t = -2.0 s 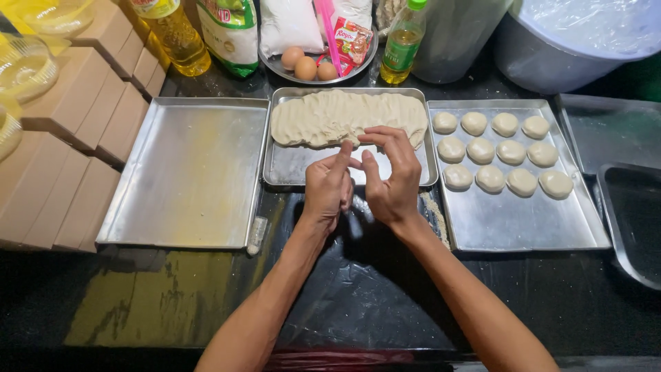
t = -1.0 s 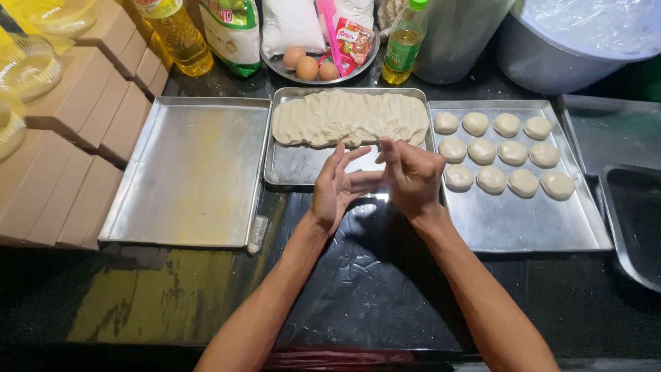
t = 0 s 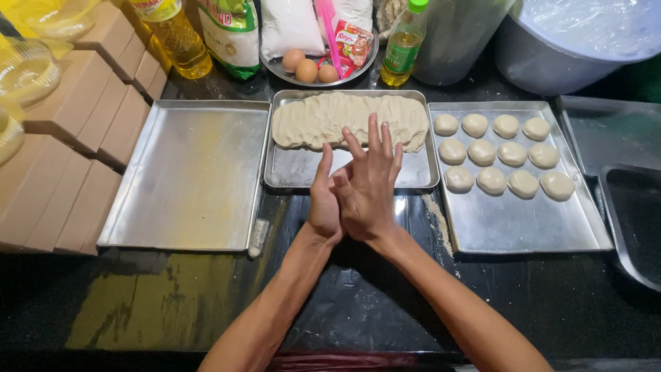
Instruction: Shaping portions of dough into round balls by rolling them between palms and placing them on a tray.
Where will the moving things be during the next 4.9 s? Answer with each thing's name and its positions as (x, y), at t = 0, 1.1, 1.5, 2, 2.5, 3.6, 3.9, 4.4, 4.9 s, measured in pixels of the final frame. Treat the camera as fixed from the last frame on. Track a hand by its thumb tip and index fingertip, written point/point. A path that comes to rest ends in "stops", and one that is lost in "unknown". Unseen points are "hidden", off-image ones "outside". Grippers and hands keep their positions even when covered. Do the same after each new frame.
small piece of pale dough: hidden (347, 182) (356, 190) (341, 177) (335, 179) (352, 193) (326, 173) (348, 168) (354, 174)
left hand: (323, 147)/(380, 151) (340, 152)/(341, 194) (365, 165)/(381, 160) (365, 158)/(373, 165) (327, 150)/(347, 167) (316, 141)/(360, 143) (301, 137)/(350, 135) (353, 154)/(371, 149) (341, 151)/(375, 150)
right hand: (336, 173)/(345, 130) (373, 143)/(360, 140) (383, 140)/(369, 141) (382, 142)/(369, 140) (344, 177)/(340, 156) (355, 159)/(352, 176) (338, 179)/(329, 164) (374, 165)/(362, 119) (390, 143)/(374, 126)

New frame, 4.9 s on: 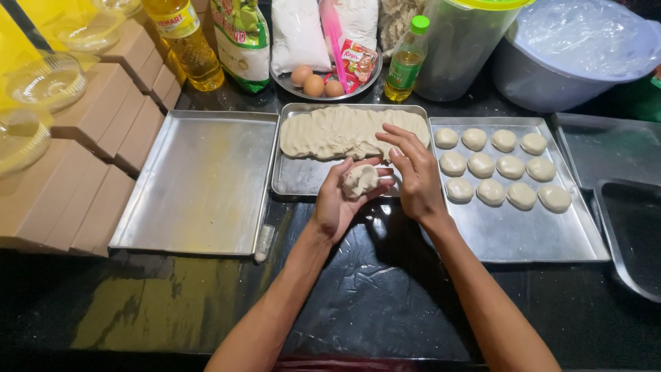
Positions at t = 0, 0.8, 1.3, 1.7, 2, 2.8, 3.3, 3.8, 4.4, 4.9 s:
small piece of pale dough: (359, 181) (360, 177) (349, 176) (345, 176) (339, 181) hidden hidden hidden (377, 196) hidden
left hand: (347, 159)/(380, 159) (340, 150)/(378, 152) (319, 149)/(363, 146) (315, 151)/(347, 148) (317, 150)/(352, 160) (357, 173)/(406, 182) (357, 172)/(405, 183) (373, 179)/(412, 177) (370, 171)/(392, 183) (359, 174)/(409, 186)
right hand: (395, 152)/(379, 136) (436, 124)/(383, 131) (344, 181)/(349, 145) (342, 184)/(347, 169) (344, 182)/(346, 177) (366, 165)/(372, 141) (376, 161)/(362, 146) (388, 153)/(385, 140) (388, 146)/(368, 147) (366, 176)/(360, 153)

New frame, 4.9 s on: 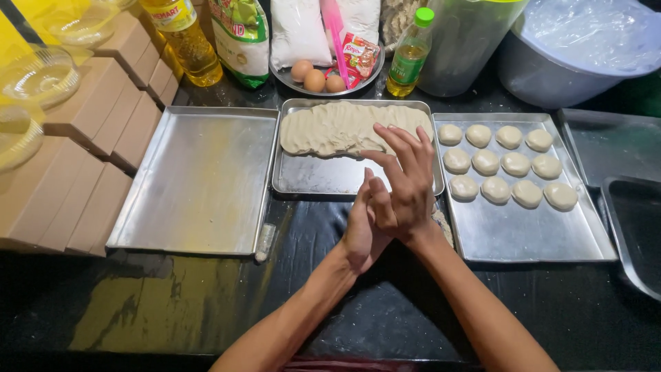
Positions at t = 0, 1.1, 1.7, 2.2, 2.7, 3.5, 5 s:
left hand: (365, 174)/(416, 186) (319, 150)/(369, 157) (315, 148)/(351, 140) (332, 153)/(343, 141) (330, 149)/(356, 162) (357, 161)/(370, 160) (365, 166)/(408, 168)
right hand: (374, 177)/(367, 153) (360, 182)/(356, 166) (354, 195)/(342, 166) (358, 200)/(349, 176) (357, 188)/(357, 168) (378, 189)/(370, 174) (376, 163)/(385, 138)

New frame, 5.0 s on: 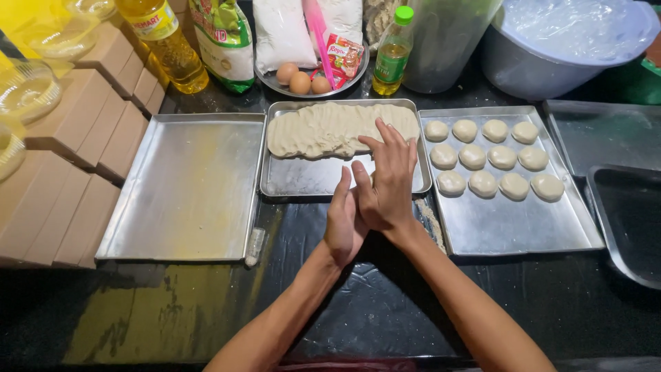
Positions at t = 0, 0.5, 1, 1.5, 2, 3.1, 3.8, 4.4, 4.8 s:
left hand: (343, 168)/(388, 167) (352, 176)/(386, 172) (340, 170)/(388, 174) (344, 168)/(381, 176) (318, 156)/(355, 169) (301, 158)/(325, 150) (305, 153)/(331, 159) (338, 161)/(357, 166) (313, 152)/(324, 198)
right hand: (355, 164)/(362, 138) (358, 165)/(361, 145) (359, 160)/(360, 167) (350, 163)/(349, 172) (339, 182)/(337, 165) (320, 199)/(327, 178) (333, 188)/(334, 171) (349, 189)/(344, 167) (350, 180)/(346, 166)

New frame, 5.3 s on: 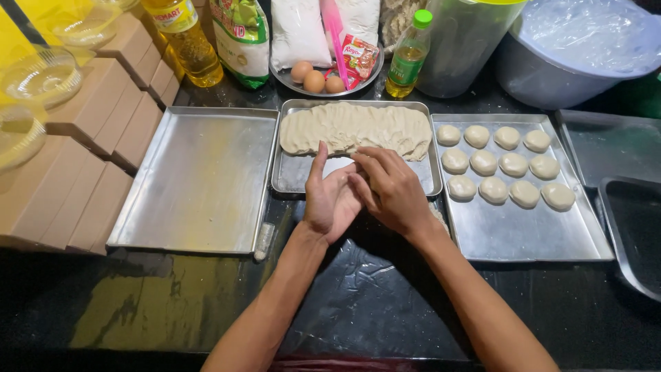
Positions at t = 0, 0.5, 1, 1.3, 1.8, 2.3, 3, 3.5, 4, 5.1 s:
small piece of pale dough: (345, 188) (351, 189) (357, 190) hidden hidden hidden (362, 194) (368, 184) (370, 192) (352, 185)
left hand: (317, 141)/(382, 156) (349, 150)/(381, 170) (329, 152)/(355, 167) (297, 146)/(351, 145) (335, 153)/(389, 158) (381, 171)/(404, 176) (368, 163)/(361, 195) (380, 171)/(392, 170) (366, 164)/(387, 176) (333, 151)/(369, 159)
right hand: (352, 178)/(356, 157) (399, 144)/(398, 166) (354, 169)/(351, 159) (318, 213)/(325, 166) (342, 184)/(358, 141) (394, 149)/(403, 128) (395, 150)/(386, 149) (400, 148)/(390, 149) (397, 148)/(386, 150) (360, 176)/(354, 162)

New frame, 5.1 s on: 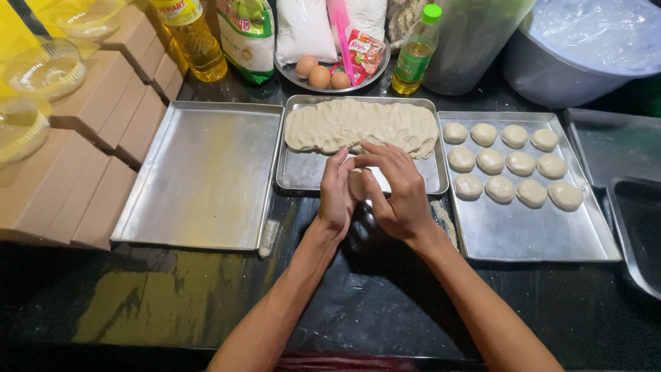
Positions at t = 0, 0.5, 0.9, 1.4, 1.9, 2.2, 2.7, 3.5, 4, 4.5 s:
small piece of pale dough: (357, 184) (346, 190) (337, 195) hidden hidden hidden (348, 209) (374, 204) (389, 201) (383, 189)
left hand: (339, 149)/(375, 158) (312, 143)/(344, 138) (302, 137)/(358, 137) (353, 155)/(403, 158) (311, 144)/(361, 142) (364, 163)/(418, 174) (305, 147)/(359, 132) (369, 167)/(423, 182) (387, 175)/(407, 184) (398, 187)/(408, 178)
right hand: (366, 174)/(361, 160) (360, 179)/(358, 166) (334, 210)/(328, 165) (386, 164)/(390, 123) (320, 235)/(319, 171) (374, 174)/(384, 127) (331, 213)/(343, 151) (388, 167)/(399, 127) (403, 159)/(406, 140) (412, 155)/(402, 150)

